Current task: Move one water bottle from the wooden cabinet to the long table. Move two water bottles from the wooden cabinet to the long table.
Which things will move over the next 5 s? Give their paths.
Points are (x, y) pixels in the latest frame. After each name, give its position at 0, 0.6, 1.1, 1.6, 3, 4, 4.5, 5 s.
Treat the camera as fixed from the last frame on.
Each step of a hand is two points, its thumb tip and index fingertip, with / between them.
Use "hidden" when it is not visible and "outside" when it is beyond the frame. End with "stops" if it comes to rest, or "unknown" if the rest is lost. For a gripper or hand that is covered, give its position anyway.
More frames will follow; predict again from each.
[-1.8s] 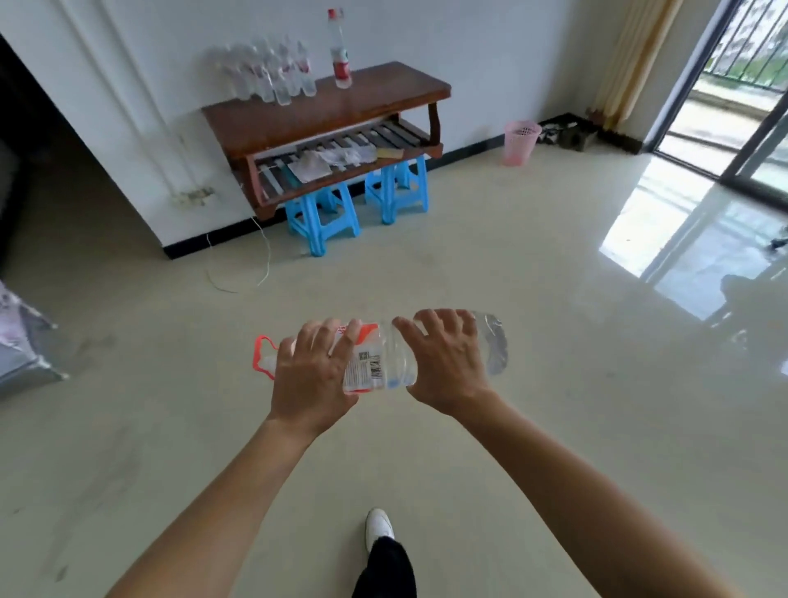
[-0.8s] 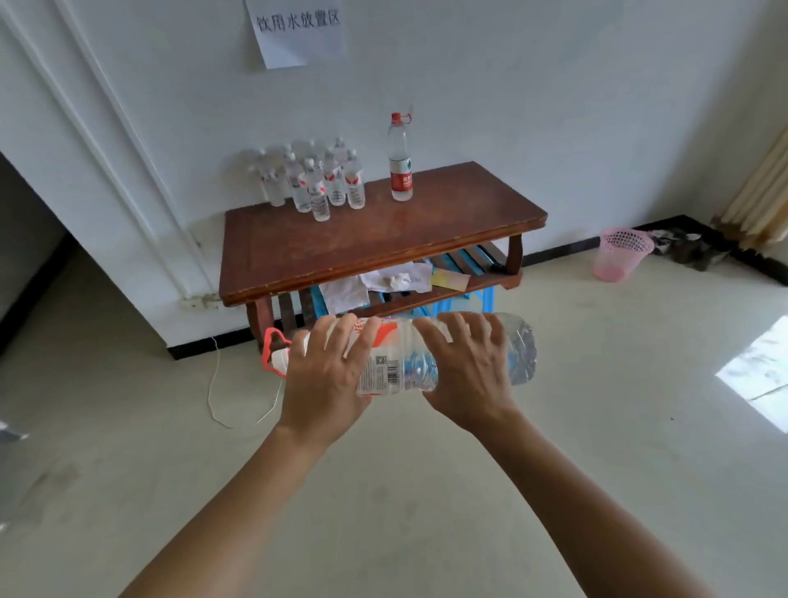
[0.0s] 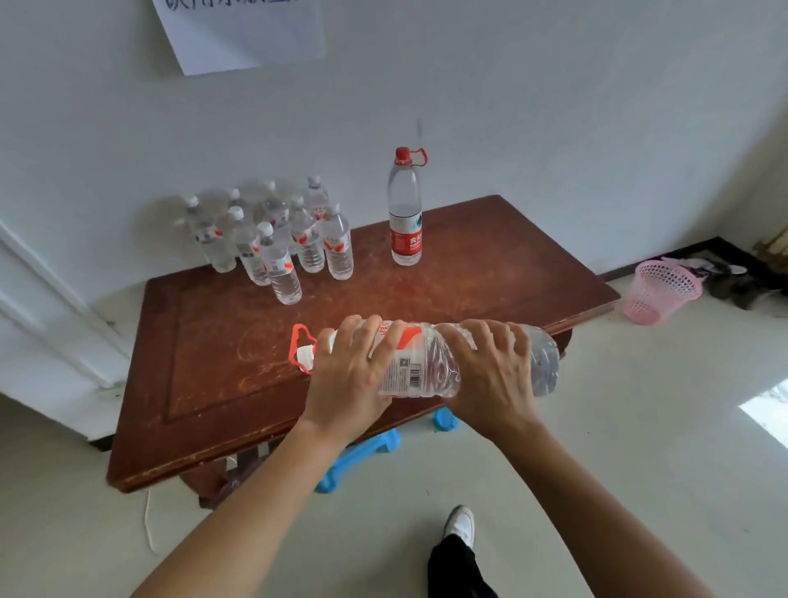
large ribbed water bottle with white cap and red handle: (431, 360) (450, 232) (488, 232) (478, 226) (448, 186) (564, 148) hidden hidden
left hand: (389, 397)/(391, 326) (427, 247)/(429, 192) (464, 233)/(467, 191) (487, 182)/(435, 188) (468, 146)/(445, 133) outside unknown
right hand: (441, 391)/(444, 331) (464, 238)/(466, 197) (492, 231)/(497, 201) (495, 214)/(499, 192) (461, 190)/(468, 172) outside unknown

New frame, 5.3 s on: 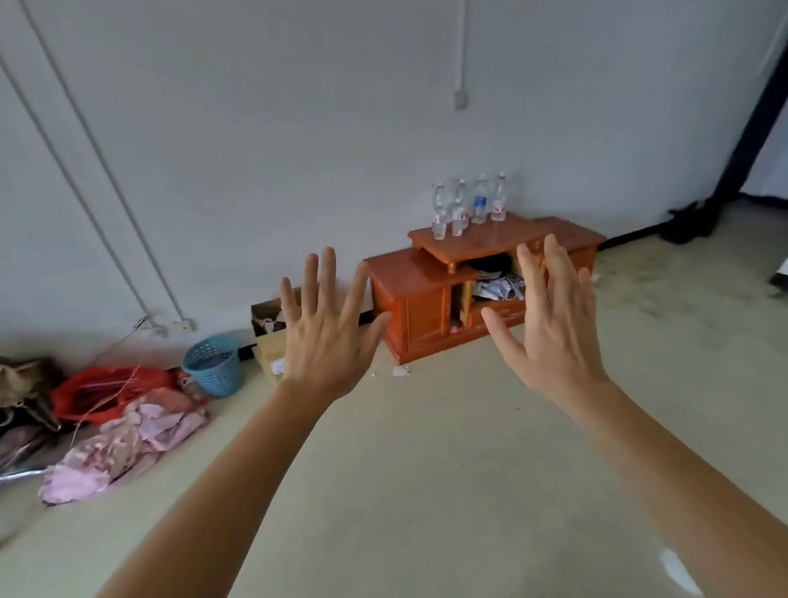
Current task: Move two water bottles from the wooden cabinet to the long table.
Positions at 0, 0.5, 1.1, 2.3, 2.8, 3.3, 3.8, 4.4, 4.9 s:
small water bottle with white cap: (440, 223) (440, 223) (440, 223) (440, 223) (440, 223) (443, 221) (473, 193) (597, 172) (763, 229)
small water bottle with white cap: (458, 219) (458, 219) (458, 219) (458, 219) (458, 219) (467, 217) (503, 192) (624, 190) (749, 263)
left hand: (384, 312)/(359, 268) (429, 214)/(409, 198) (461, 185)/(451, 179) (449, 198)/(436, 196) (451, 222)/(433, 221) (450, 222)/(437, 219) (471, 200)/(470, 184) (586, 181)/(598, 160) (729, 241)/(777, 210)
right hand: (490, 305)/(529, 245) (488, 210)/(507, 180) (513, 184)/(527, 164) (466, 197)/(474, 186) (454, 223)/(465, 214) (462, 220)/(471, 213) (498, 198)/(508, 185) (618, 204)/(632, 177) (729, 282)/(772, 243)

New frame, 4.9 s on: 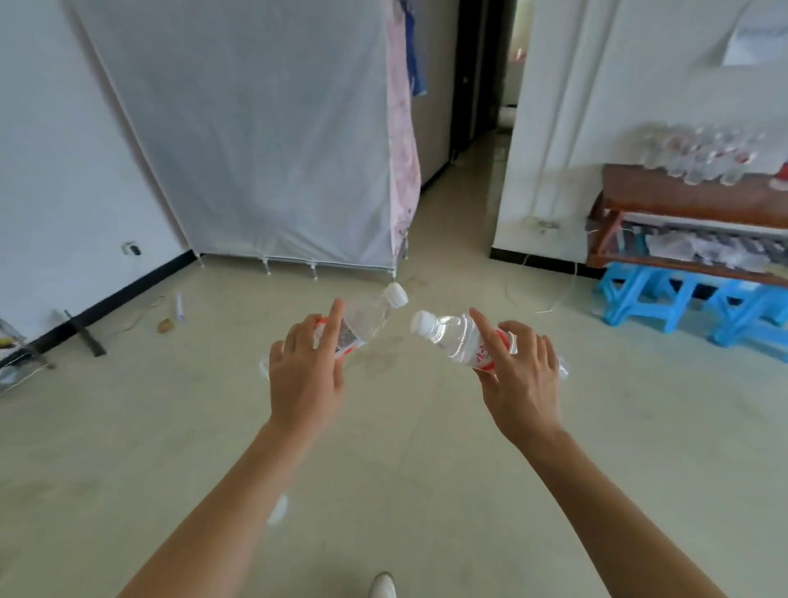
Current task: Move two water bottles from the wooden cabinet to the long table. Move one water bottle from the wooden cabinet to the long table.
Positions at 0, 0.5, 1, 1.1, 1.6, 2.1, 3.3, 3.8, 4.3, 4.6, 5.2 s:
small water bottle with white cap: (345, 330) (589, 233) (764, 196) (762, 187) (776, 155) outside (678, 165) (675, 170) (676, 172) (676, 172) hidden
small water bottle with white cap: (480, 344) (722, 271) outside outside outside outside (741, 146) (733, 152) (755, 123) hidden hidden
left hand: (334, 375)/(335, 305) (573, 249)/(600, 203) (748, 208)/outside (748, 199)/(782, 154) (774, 160)/outside outside (699, 154)/(687, 148) (699, 157)/(684, 151) (717, 98)/(704, 97) (714, 83)/(701, 76) (780, 104)/(787, 83)
right hand: (481, 372)/(480, 312) (703, 306)/(740, 245) outside outside outside outside (730, 157)/(750, 145) (723, 161)/(740, 149) (757, 106)/(764, 97) (747, 82)/(748, 70) (737, 84)/(723, 60)

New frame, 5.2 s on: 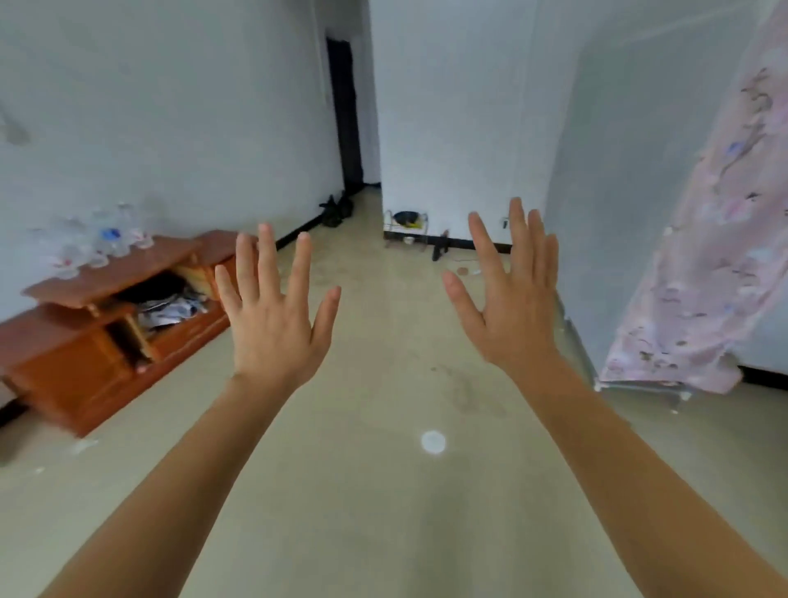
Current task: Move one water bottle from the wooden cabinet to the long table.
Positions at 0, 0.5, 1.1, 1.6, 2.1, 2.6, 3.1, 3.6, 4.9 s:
large smooth Wahaha water bottle with red handle: (84, 244) (84, 244) (84, 244) (84, 244) (84, 244) (84, 244) (84, 244) (84, 244) (66, 271)
left hand: (329, 287)/(296, 240) (51, 291)/(7, 265) (50, 205)/(14, 187) (28, 195)/outside (63, 200)/(41, 190) (49, 210)/(26, 202) (36, 218)/(15, 213) (68, 220)/(55, 217) (43, 258)/(36, 265)
right hand: (451, 268)/(475, 216) (146, 255)/(160, 208) (98, 192)/(103, 162) (64, 188)/(66, 161) (93, 188)/(99, 169) (69, 196)/(74, 180) (55, 215)/(61, 200) (73, 244)/(83, 236) (78, 271)/(77, 264)

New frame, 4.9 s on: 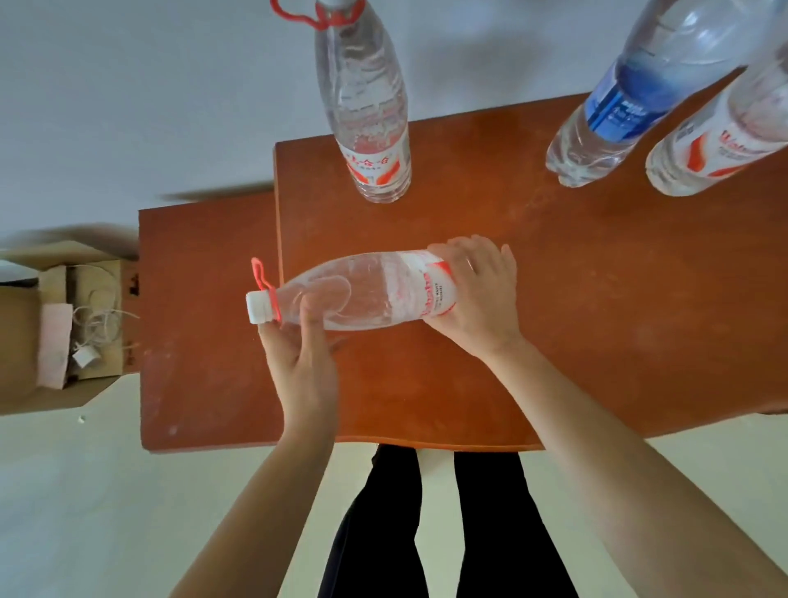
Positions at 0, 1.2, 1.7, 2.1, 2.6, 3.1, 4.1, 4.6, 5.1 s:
large smooth Wahaha water bottle with red handle: (382, 290) (395, 360) (284, 270) outside hidden hidden hidden hidden hidden
left hand: (314, 292)/(290, 286) (392, 389)/(380, 328) (258, 343)/(201, 224) unknown
right hand: (413, 299)/(439, 247) (428, 389)/(426, 321) (360, 330)/(330, 208) unknown

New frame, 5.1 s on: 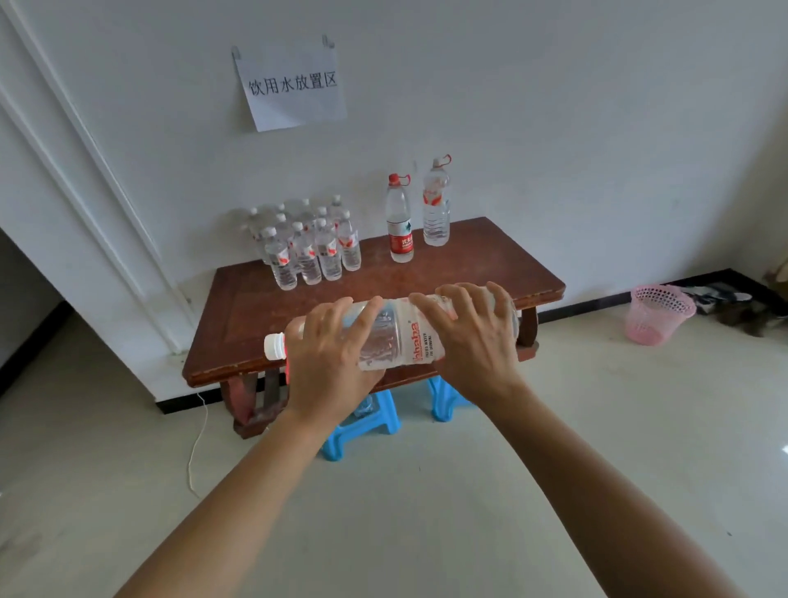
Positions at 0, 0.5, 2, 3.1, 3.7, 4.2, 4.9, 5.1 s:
large smooth Wahaha water bottle with red handle: (394, 333) (402, 232) (441, 200) (450, 196) hidden hidden hidden hidden
left hand: (383, 362)/(369, 301) (399, 253)/(390, 214) (441, 176)/(435, 171) (404, 216)/(387, 218) (326, 339)/(260, 348) unknown
right hand: (432, 356)/(422, 295) (428, 254)/(419, 210) (438, 235)/(446, 221) (443, 211)/(451, 190) (324, 265)/(296, 222) unknown

